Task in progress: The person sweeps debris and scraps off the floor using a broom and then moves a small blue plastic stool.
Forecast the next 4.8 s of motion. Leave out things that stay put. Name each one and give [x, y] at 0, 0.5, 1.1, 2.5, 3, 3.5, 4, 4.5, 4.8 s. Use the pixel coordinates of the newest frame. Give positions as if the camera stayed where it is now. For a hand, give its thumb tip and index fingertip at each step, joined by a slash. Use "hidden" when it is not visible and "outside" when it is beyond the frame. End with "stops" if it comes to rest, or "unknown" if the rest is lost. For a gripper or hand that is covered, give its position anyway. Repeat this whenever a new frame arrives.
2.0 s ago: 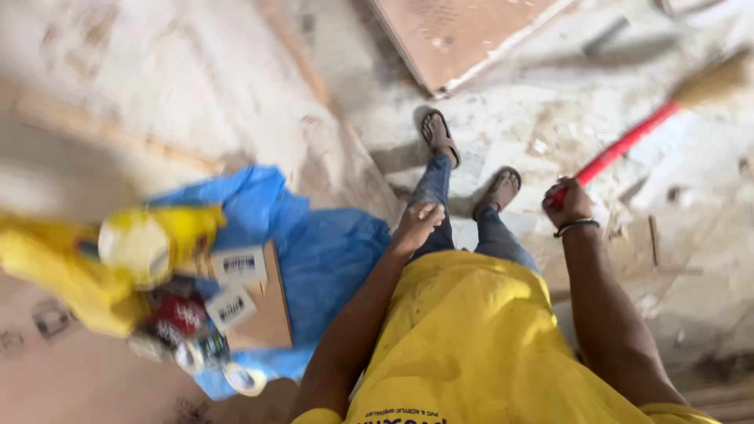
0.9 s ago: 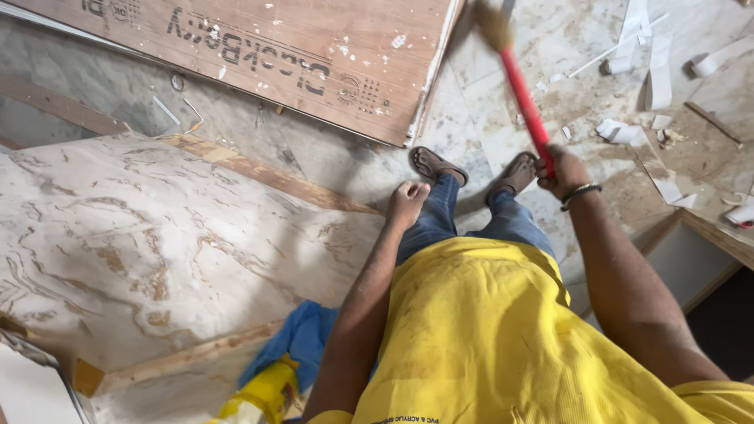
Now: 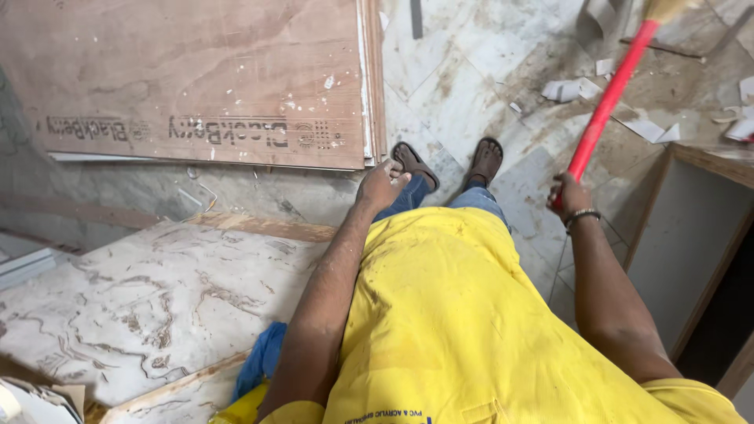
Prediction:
grass broom with red handle: [624, 73] [481, 120] [472, 112] [477, 177] outside outside outside outside [578, 49]
left hand: [408, 176]/[398, 168] [391, 164]/[385, 155] [306, 115]/[303, 105] [451, 103]/[449, 98] outside outside outside outside [461, 59]/[441, 51]
right hand: [558, 174]/[555, 177] [497, 184]/[501, 192] [439, 227]/[442, 243] [426, 224]/[423, 219] [446, 168]/[443, 165] [457, 167]/[456, 167] [444, 164]/[443, 164] [432, 175]/[431, 173] [426, 137]/[426, 135]

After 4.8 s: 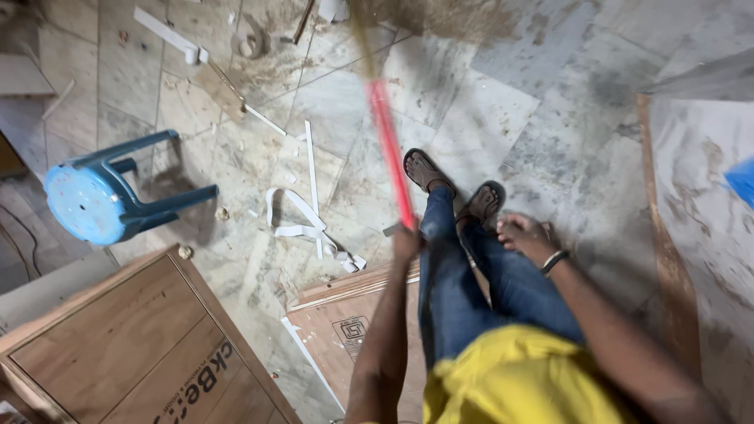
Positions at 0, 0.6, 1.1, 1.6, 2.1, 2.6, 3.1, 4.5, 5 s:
grass broom with red handle: [382, 115] [462, 117] [492, 83] [416, 100] outside [512, 175] [618, 39] outside outside
left hand: [420, 213]/[419, 230] [456, 195]/[461, 206] [466, 185]/[465, 187] [513, 146]/[524, 145] [447, 175]/[454, 180] [458, 210]/[466, 212] [443, 208]/[448, 205] [399, 88]/[400, 90] [409, 38]/[413, 46]
right hand: [503, 223]/[500, 219] [445, 163]/[454, 165] [470, 157]/[468, 162] [473, 137]/[476, 126] outside [597, 166]/[577, 152] [605, 98]/[604, 103] [380, 49]/[385, 39] [368, 36]/[369, 31]

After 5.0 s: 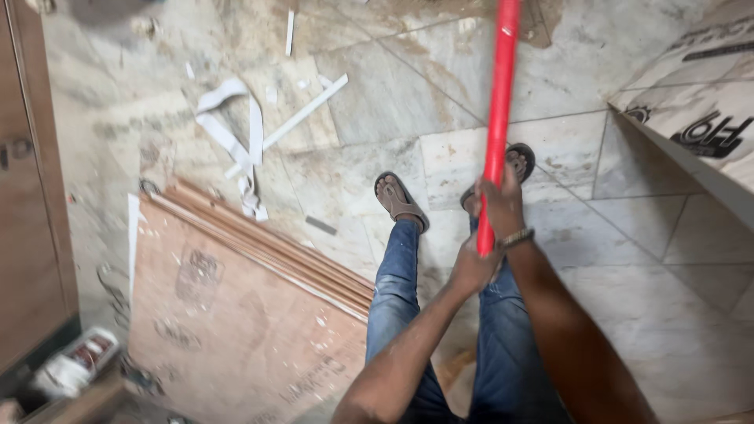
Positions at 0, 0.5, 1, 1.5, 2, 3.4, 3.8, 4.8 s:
grass broom with red handle: [502, 82] [458, 78] [404, 232] [376, 226] [377, 211] [261, 213] [245, 209] [186, 143]
left hand: [501, 245]/[495, 246] [493, 225]/[490, 224] [552, 306]/[555, 291] [464, 337]/[466, 336] [433, 300]/[437, 297] [304, 324]/[317, 307] [296, 261]/[313, 261] [226, 220]/[239, 216]
right hand: [481, 180]/[487, 171] [466, 164]/[467, 166] [491, 281]/[493, 270] [431, 249]/[430, 242] [430, 259]/[445, 265] [308, 275]/[313, 272] [292, 240]/[296, 243] [230, 191]/[234, 195]

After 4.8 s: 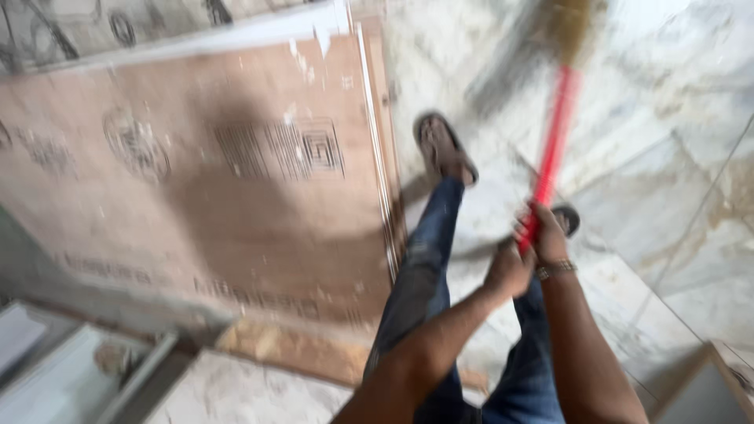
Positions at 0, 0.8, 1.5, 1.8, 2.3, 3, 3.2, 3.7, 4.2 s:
grass broom with red handle: [562, 108] [440, 31] outside outside outside outside outside [617, 80] outside
left hand: [535, 239]/[524, 231] [472, 176]/[477, 197] outside outside outside outside [515, 25]/[503, 62] [510, 214]/[502, 215] [702, 152]/[677, 147]
right hand: [539, 199]/[530, 200] [468, 137]/[469, 140] outside outside outside [477, 38]/[466, 61] outside [575, 196]/[552, 201] outside

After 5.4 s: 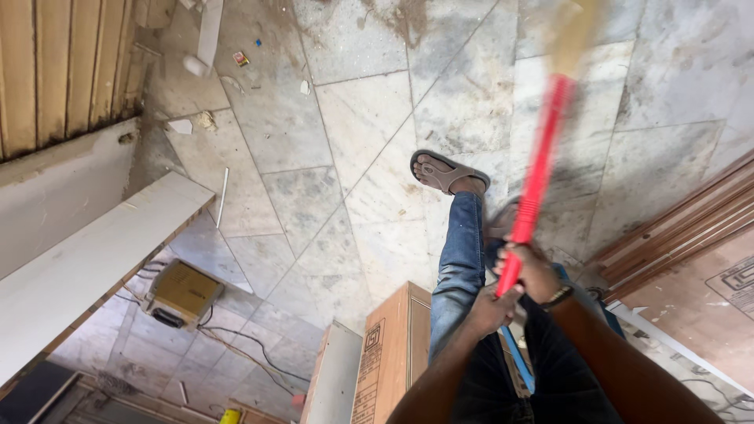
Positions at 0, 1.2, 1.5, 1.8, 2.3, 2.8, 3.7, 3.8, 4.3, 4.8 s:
grass broom with red handle: [550, 127] [392, 170] [284, 92] [551, 107] [402, 21] [748, 52] outside outside outside outside
left hand: [518, 289]/[517, 298] [334, 288]/[329, 305] [329, 255]/[341, 263] [451, 222]/[441, 224] [508, 167]/[510, 175] [620, 167]/[601, 169] outside outside outside outside
right hand: [512, 249]/[507, 243] [342, 220]/[347, 230] [306, 182]/[314, 168] [485, 162]/[487, 165] [450, 106]/[450, 86] [641, 110]/[639, 118] outside outside outside outside

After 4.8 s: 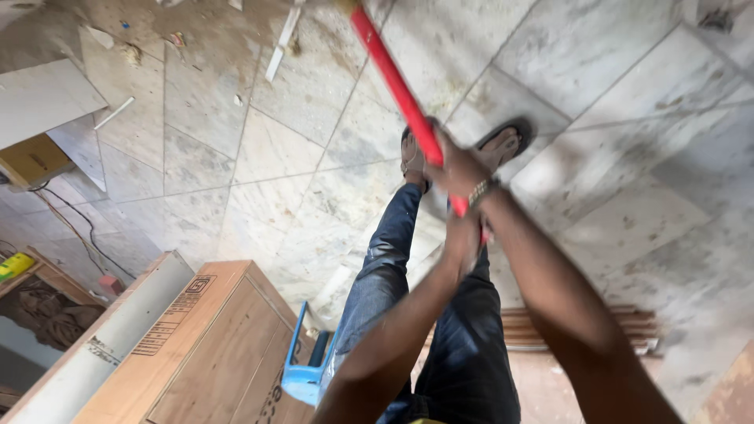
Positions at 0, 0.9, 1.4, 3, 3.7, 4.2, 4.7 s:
grass broom with red handle: [389, 71] [284, 113] [433, 160] [281, 214] [196, 155] [244, 168] [198, 187]
left hand: [480, 214]/[482, 212] [422, 215]/[432, 226] [481, 294]/[482, 296] [345, 340]/[345, 332] [278, 266]/[286, 257] [311, 181]/[302, 181] [261, 254]/[259, 249]
right hand: [431, 167]/[440, 122] [362, 196]/[352, 160] [443, 253]/[450, 242] [315, 300]/[316, 287] [256, 229]/[259, 228] [302, 190]/[306, 188] [270, 244]/[270, 237]

